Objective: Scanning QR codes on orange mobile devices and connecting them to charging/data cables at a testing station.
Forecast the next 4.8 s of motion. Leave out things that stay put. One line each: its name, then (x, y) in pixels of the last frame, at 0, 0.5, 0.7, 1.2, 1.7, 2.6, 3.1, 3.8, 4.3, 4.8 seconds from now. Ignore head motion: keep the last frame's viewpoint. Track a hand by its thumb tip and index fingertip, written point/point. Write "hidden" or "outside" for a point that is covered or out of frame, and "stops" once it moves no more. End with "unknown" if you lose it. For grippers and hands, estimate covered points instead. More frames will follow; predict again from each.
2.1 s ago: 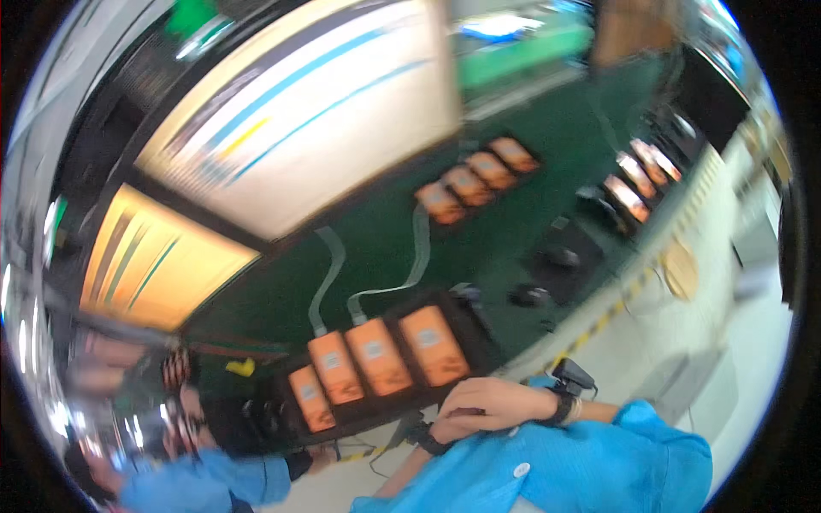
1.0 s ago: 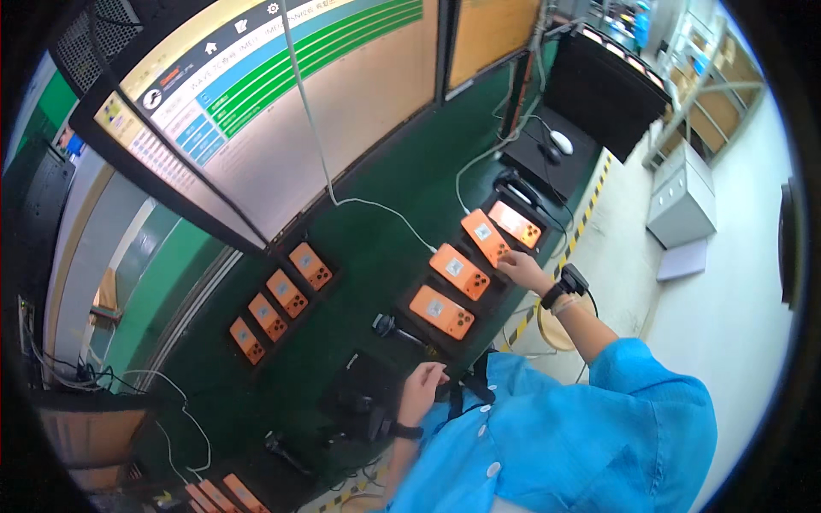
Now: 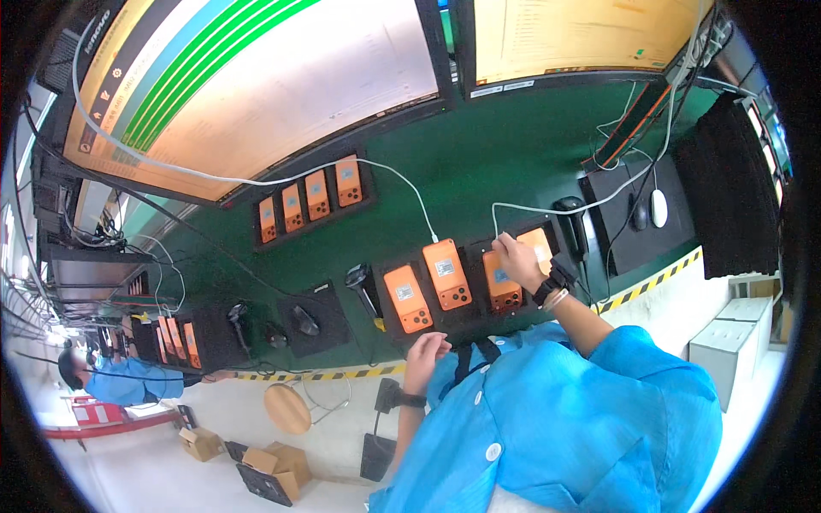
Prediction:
black foam phone tray: (308, 203) (308, 203) (308, 203) (308, 203) (308, 203) (355, 194) (363, 205) (497, 238) (469, 296) (466, 289)
orange phone with QR label: (267, 219) (267, 219) (267, 219) (267, 219) (267, 219) (310, 208) (313, 217) (408, 232) (403, 317) (401, 308)
orange phone with QR label: (293, 208) (293, 208) (293, 208) (293, 208) (293, 208) (338, 200) (336, 208) (460, 233) (448, 304) (444, 297)
orange phone with QR label: (317, 195) (317, 195) (317, 195) (317, 195) (317, 195) (369, 187) (367, 198) (525, 233) (494, 288) (492, 279)
orange phone with QR label: (348, 181) (348, 181) (348, 181) (348, 181) (348, 181) (404, 174) (410, 186) (591, 231) (541, 270) (536, 264)
orange phone with QR label: (446, 274) (446, 274) (446, 274) (446, 274) (447, 279) (450, 294) (450, 294) (450, 294) hidden hidden
white charging cable: (564, 212) (566, 213) (579, 199) (634, 195) stops
white charging cable: (359, 160) (359, 160) (359, 160) (359, 160) (362, 161) (290, 231) stops
left hand: (437, 338)/(445, 337) (441, 329)/(450, 330) (436, 334)/(444, 335) (430, 346)/(438, 345) (423, 359)/(430, 357) (411, 351)/(417, 350) (441, 313)/(443, 307) (363, 266)/(370, 254) (385, 326)/(375, 324) (389, 308)/(370, 300)
right hand: (495, 245)/(500, 246) (501, 231)/(503, 235) (544, 208)/(544, 211) (457, 235)/(461, 228) (441, 242)/(445, 243) (413, 172)/(419, 168) (433, 197)/(432, 188) (622, 266)/(608, 234) (572, 282)/(571, 252) (580, 260)/(584, 235)

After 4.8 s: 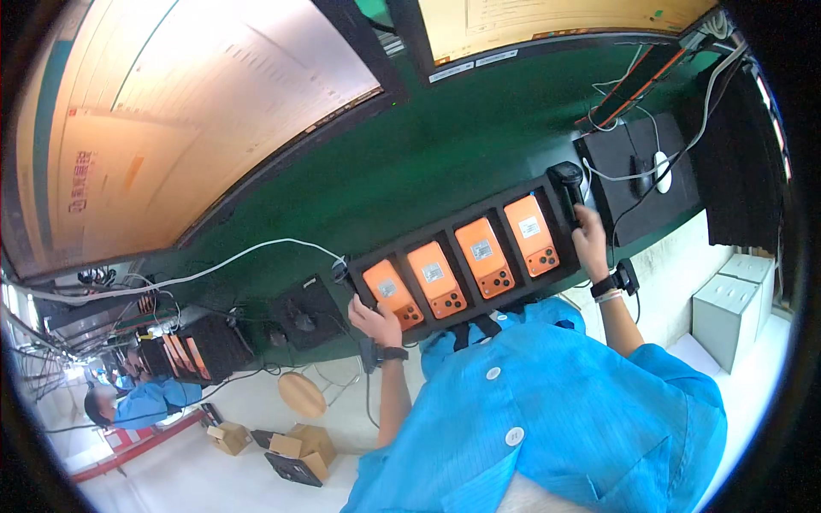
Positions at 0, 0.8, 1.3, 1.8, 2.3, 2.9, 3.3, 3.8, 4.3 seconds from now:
orange phone with QR label: (531, 236) (533, 238) (533, 238) (533, 238) (541, 244) (545, 254) (544, 241) (534, 218) (534, 218)
white charging cable: (644, 174) (644, 174) (644, 174) (644, 174) (620, 164) (610, 244) (605, 213) (555, 151) (555, 151)
white charging cable: (250, 249) (250, 249) (250, 249) (250, 249) (250, 249) (250, 249) (250, 249) (217, 251) (221, 250)
black handheld barcode scanner: (568, 189) (570, 238) (566, 236) (564, 185) stops
left hand: (380, 299)/(359, 293) (530, 227)/(509, 186) (528, 224)/(511, 189) (519, 221)/(507, 208) (536, 226)/(527, 218) (541, 240)/(538, 231) (484, 236)/(480, 228) (340, 249)/(344, 250) (353, 274)/(344, 271)
right hand: (579, 231)/(583, 203) (571, 255)/(575, 249) (565, 250)/(570, 246) (559, 192)/(572, 191) (587, 173)/(581, 174) (549, 223)/(547, 220) (546, 220)/(544, 196) (427, 270)/(420, 251) (391, 272)/(390, 252)

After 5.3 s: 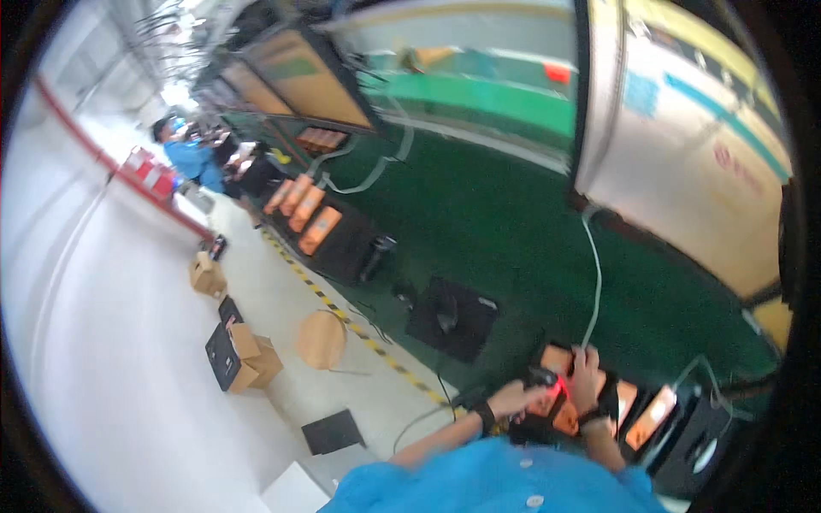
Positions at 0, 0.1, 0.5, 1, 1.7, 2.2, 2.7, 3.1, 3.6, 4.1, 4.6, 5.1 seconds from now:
orange phone with QR label: (550, 372) (550, 372) (550, 372) (550, 372) (551, 397) (548, 400) (547, 402) (557, 385) (556, 363) stops
white charging cable: (598, 263) (597, 258) (600, 259) (582, 263) (622, 269) (617, 281) (627, 279) (624, 264) (612, 274) (612, 274) hidden hidden
black handheld barcode scanner: (539, 383) (538, 383) (550, 383) (528, 331) (526, 337) (526, 337) (526, 337) (526, 337) (526, 337) hidden hidden hidden
white charging cable: (382, 164) (382, 164) (382, 164) (382, 164) (382, 164) (382, 164) (382, 164) (382, 164) (382, 164) (382, 164) (382, 164) (360, 194)
left hand: (548, 389)/(530, 406) (550, 389)/(534, 406) (557, 392)/(539, 401) (533, 341)/(519, 331) (562, 394)/(566, 385) (557, 398)/(561, 387) (555, 400)/(559, 387) (479, 397)/(478, 389) (373, 410)/(379, 409) (309, 377)/(316, 375) (291, 316)/(298, 317) (275, 255)/(282, 256)
right hand: (561, 373)/(577, 348) (563, 372)/(577, 348) (569, 372)/(576, 352) (550, 369)/(561, 355) (585, 377)/(584, 376) (565, 385)/(567, 383) (559, 390)/(565, 387) (575, 375)/(577, 362) (421, 405)/(426, 399) (275, 330)/(279, 326) (328, 202)/(339, 189) (337, 190)/(348, 195)

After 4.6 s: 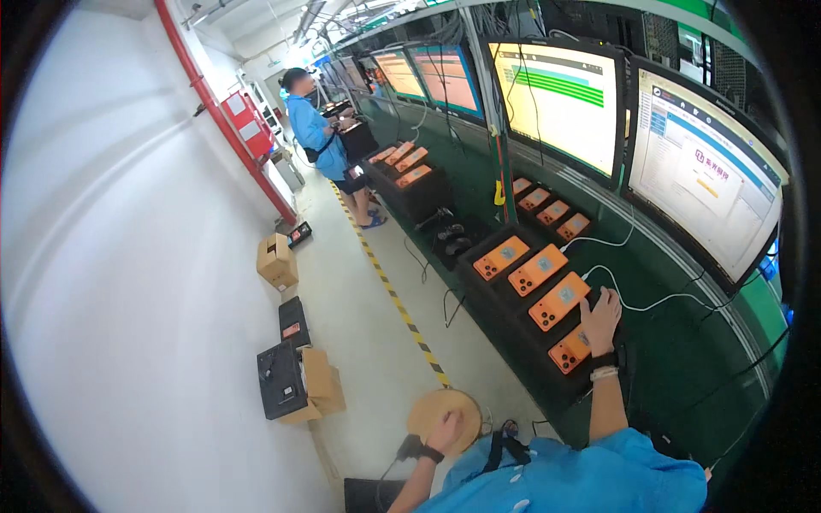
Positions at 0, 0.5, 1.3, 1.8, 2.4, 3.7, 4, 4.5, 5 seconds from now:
black foam phone tray: (546, 209) (546, 209) (546, 209) (546, 209) (546, 209) (583, 250) (578, 243) (579, 251) (545, 292)
orange phone with QR label: (520, 187) (520, 187) (520, 187) (520, 187) (520, 187) (551, 219) (544, 211) (539, 203) (516, 234)
orange phone with QR label: (534, 200) (534, 200) (534, 200) (534, 200) (534, 200) (574, 237) (566, 230) (564, 228) (535, 267)
orange phone with QR label: (553, 212) (553, 212) (553, 212) (553, 212) (553, 212) (595, 255) (587, 246) (593, 253) (561, 301)
orange phone with QR label: (573, 226) (573, 226) (573, 226) (573, 226) (573, 226) (613, 264) (607, 257) (622, 277) (589, 334)
orange phone with QR label: (538, 269) (538, 269) (538, 269) (538, 269) (551, 281) (526, 283) (526, 283) (526, 283) hidden
white charging cable: (631, 308) (631, 314) (631, 321) (682, 310) stops
white charging cable: (609, 244) (609, 244) (609, 244) (609, 244) (612, 249) hidden (614, 263) stops
left hand: (459, 414)/(464, 415) (471, 335)/(476, 337) (498, 254)/(495, 243) (501, 261)/(496, 256) (521, 261)/(516, 254) (495, 261)/(492, 253) (495, 260)/(493, 252) (505, 222)/(509, 224) (496, 241)/(504, 235)
right hand: (586, 302)/(603, 291) (586, 284)/(587, 292) (586, 292)/(585, 299) (579, 271)/(586, 281) (585, 258)/(585, 272) (612, 278)/(618, 285) (612, 267)/(610, 271) (617, 322)/(620, 313) (571, 423)/(576, 414)

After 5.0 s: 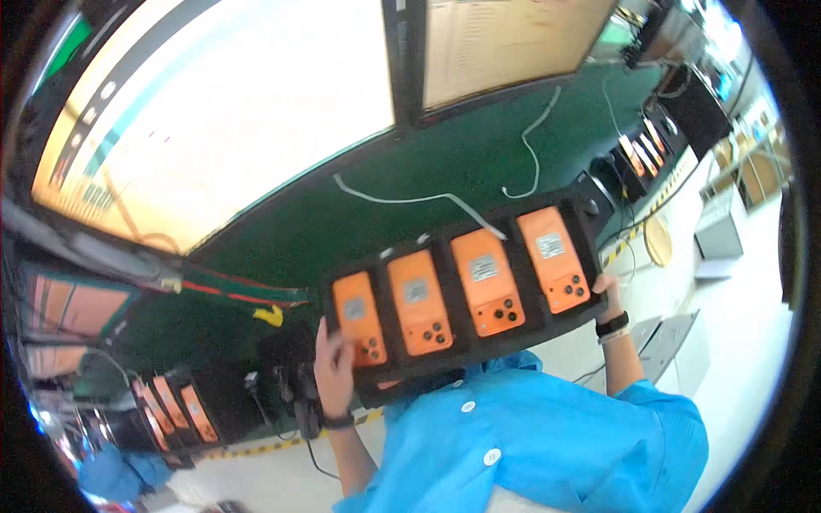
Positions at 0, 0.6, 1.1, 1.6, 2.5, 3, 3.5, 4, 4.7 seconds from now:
orange phone with QR label: (359, 318) (371, 351) stops
orange phone with QR label: (554, 259) (522, 256) (522, 256) (522, 256) (522, 256) (522, 256) (527, 255) (559, 250) (559, 256)
white charging cable: (527, 139) (527, 139) (527, 139) (527, 139) (527, 139) (528, 137) (561, 139) (602, 139) (596, 167)
black handheld barcode scanner: hidden (520, 227) (546, 218) (557, 240) (512, 226) (524, 221) (524, 221) hidden hidden
left hand: (348, 345)/(337, 329) (417, 326)/(399, 310) (513, 249)/(487, 209) (516, 242)/(494, 203) (527, 287)/(503, 271) (522, 271)/(494, 267) (523, 258)/(507, 261) (566, 260)/(546, 239) (555, 251)/(543, 241)
right hand: (599, 285)/(591, 279) (546, 243)/(549, 231) (544, 236)/(548, 232) (562, 272)/(561, 269) (509, 250)/(514, 235) (510, 187)/(512, 194) (539, 169)/(534, 172) (583, 163)/(576, 172) (560, 222)/(552, 222)

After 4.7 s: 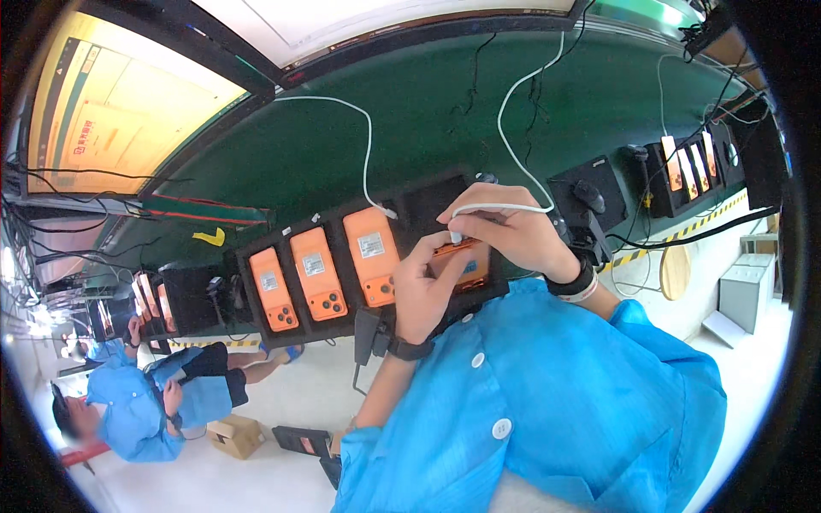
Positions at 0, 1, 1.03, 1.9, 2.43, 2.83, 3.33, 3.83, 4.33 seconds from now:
orange phone with QR label: (462, 263) (434, 201) stops
white charging cable: (520, 167) (499, 130) (494, 120) stops
white charging cable: (369, 128) (369, 128) (369, 128) (283, 179) (284, 178) (292, 170) (308, 181) (303, 188) (286, 192)
black handheld barcode scanner: hidden hidden hidden (260, 285) (257, 316) (253, 310) (237, 291) (288, 260) (265, 260)
left hand: (463, 254)/(455, 236) (263, 282)/(265, 276) (249, 286)/(251, 280) (272, 294)/(269, 289) (265, 327)/(269, 333) (263, 321)/(268, 328) (250, 301)/(254, 306) (301, 267)/(299, 258) (255, 268)/(254, 260)
right hand: (458, 225)/(451, 220) (420, 178)/(422, 147) (411, 190)/(414, 163) (284, 275)/(278, 244) (281, 273)/(277, 246) (286, 269)/(281, 247) (283, 274)/(287, 253) (273, 279)/(276, 258) (261, 270)/(273, 262)

